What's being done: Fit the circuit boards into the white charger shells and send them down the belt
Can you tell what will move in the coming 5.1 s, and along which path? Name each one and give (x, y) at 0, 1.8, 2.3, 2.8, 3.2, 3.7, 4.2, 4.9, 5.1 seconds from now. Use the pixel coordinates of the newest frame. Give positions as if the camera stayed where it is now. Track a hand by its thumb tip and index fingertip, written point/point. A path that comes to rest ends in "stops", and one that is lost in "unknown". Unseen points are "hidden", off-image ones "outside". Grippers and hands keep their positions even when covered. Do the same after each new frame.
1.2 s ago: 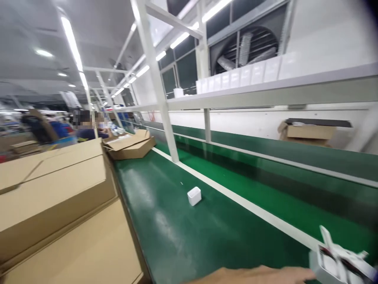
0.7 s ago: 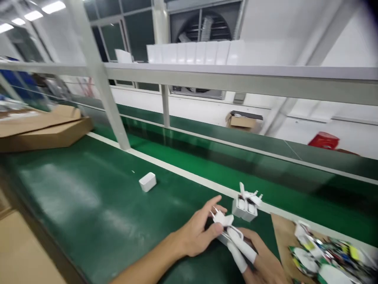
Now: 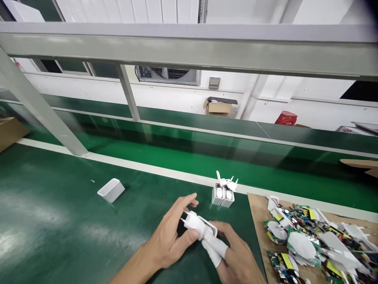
white charger with board and plug: (200, 227) (204, 189) (210, 191) stops
white charger shell: (111, 190) (111, 190) (148, 201) (189, 213) (194, 216) (193, 218) (190, 218) (191, 232) (193, 237)
circuit board with white plug: (304, 248) (304, 248) (304, 248) (304, 248) (299, 242) (272, 256) (210, 233) (221, 222) (224, 220)
left hand: (196, 228)/(197, 197) (206, 203)/(203, 173) (116, 198)/(114, 176) (196, 238)/(196, 208) (195, 231)/(199, 204) (193, 232)/(198, 205) (190, 234)/(195, 207) (200, 260)/(195, 197) (204, 274)/(204, 227)

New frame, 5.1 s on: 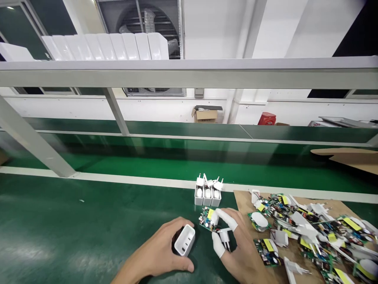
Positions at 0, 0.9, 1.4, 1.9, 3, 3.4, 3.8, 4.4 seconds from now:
white charger shell: (185, 241) (189, 235) (191, 234) (197, 241) (195, 232) (199, 236) (196, 242) (168, 190)
circuit board with white plug: (209, 219) (200, 237) (199, 237) (198, 238) (194, 234) (204, 222) (202, 226) (171, 183)
left hand: (194, 272)/(194, 229) (196, 243)/(195, 221) (199, 245)/(197, 223) (196, 248)/(197, 210) (186, 234)/(191, 210) (203, 252)/(193, 209) (200, 246)/(194, 214) (177, 192)/(163, 178)
right hand: (223, 232)/(219, 212) (216, 251)/(206, 224) (217, 250)/(206, 224) (213, 245)/(200, 230) (208, 246)/(198, 235) (208, 232)/(198, 227) (206, 232)/(195, 231) (213, 219)/(213, 205)

